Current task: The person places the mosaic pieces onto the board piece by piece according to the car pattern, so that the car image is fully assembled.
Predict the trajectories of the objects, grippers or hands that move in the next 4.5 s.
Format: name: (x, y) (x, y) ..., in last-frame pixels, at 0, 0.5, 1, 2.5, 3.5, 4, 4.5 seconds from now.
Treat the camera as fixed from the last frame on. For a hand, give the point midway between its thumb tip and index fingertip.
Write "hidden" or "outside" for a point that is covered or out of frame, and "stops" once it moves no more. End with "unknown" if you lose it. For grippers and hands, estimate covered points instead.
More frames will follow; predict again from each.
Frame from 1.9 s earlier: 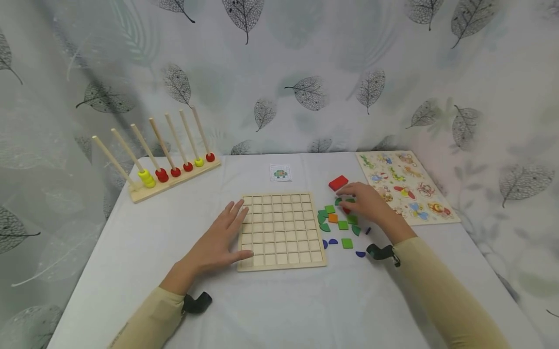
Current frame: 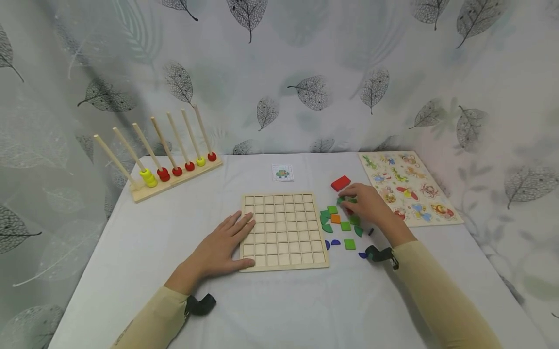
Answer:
dark green quarter-circle tile: (340, 201) (335, 198) (328, 199) (297, 205) (275, 208) (273, 210) (270, 216)
right hand: (342, 200) (338, 199) (330, 200) (299, 206) (278, 210) (274, 211) (271, 216)

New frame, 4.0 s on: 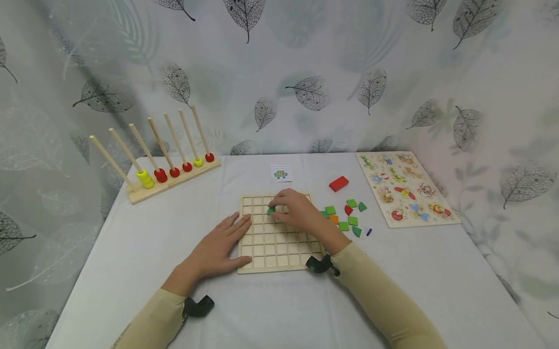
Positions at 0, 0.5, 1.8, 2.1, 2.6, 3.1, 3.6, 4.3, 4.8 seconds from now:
right hand: (272, 212) (269, 217) (269, 220) (270, 220) (274, 216) (290, 209) (305, 205) (320, 204) (329, 202)

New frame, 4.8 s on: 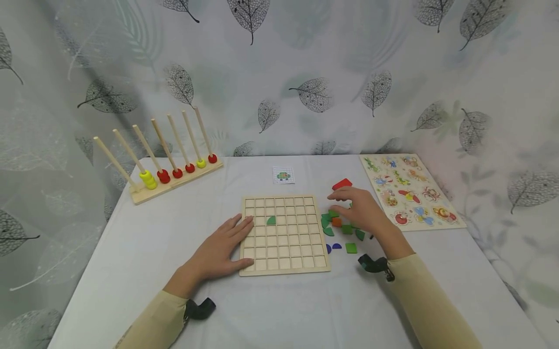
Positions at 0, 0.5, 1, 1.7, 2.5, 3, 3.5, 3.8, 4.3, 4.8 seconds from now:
light green square tile: (334, 213) (334, 213) (334, 213) (334, 212) (334, 210) (331, 208) (327, 206) (325, 206) (317, 208) (311, 207)
right hand: (332, 204) (339, 207) (338, 211) (337, 213) (336, 212) (335, 209) (330, 208) (328, 208) (319, 209) (314, 209)

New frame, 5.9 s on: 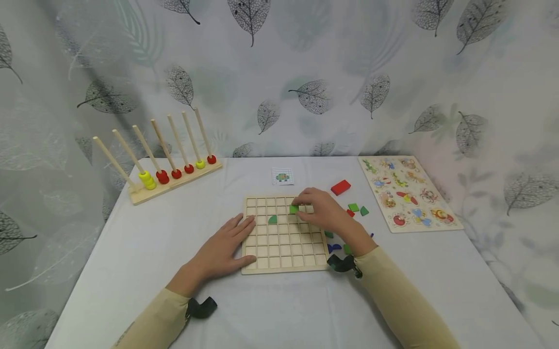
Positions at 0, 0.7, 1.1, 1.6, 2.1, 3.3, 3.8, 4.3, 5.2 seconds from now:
light green square tile: (294, 209) (283, 216) stops
right hand: (296, 211) (286, 216) (284, 219) (284, 219) (284, 219) (317, 204) (337, 202) (358, 202) (365, 213)

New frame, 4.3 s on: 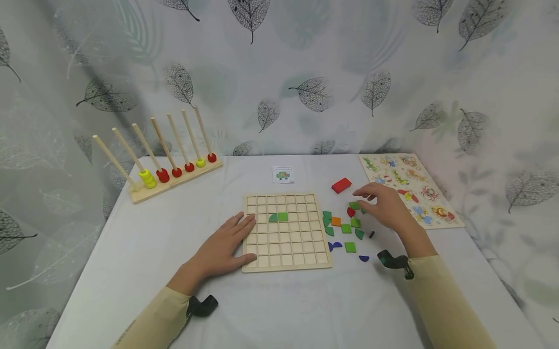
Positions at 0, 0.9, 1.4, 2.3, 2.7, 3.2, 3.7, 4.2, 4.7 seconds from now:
dark green quarter-circle tile: (364, 209) (364, 210) (364, 210) (360, 209) (354, 205) (344, 204) (330, 203) (318, 205) (307, 207)
right hand: (359, 200) (366, 211) (364, 215) (365, 211) (358, 208) (346, 206) (332, 206) (320, 207) (309, 208)

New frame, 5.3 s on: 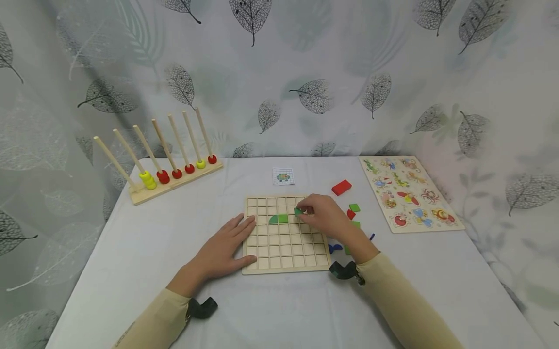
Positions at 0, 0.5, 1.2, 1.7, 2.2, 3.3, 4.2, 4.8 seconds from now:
right hand: (299, 214) (296, 218) (294, 220) (294, 219) (299, 214) (334, 209) (330, 212) (329, 212)

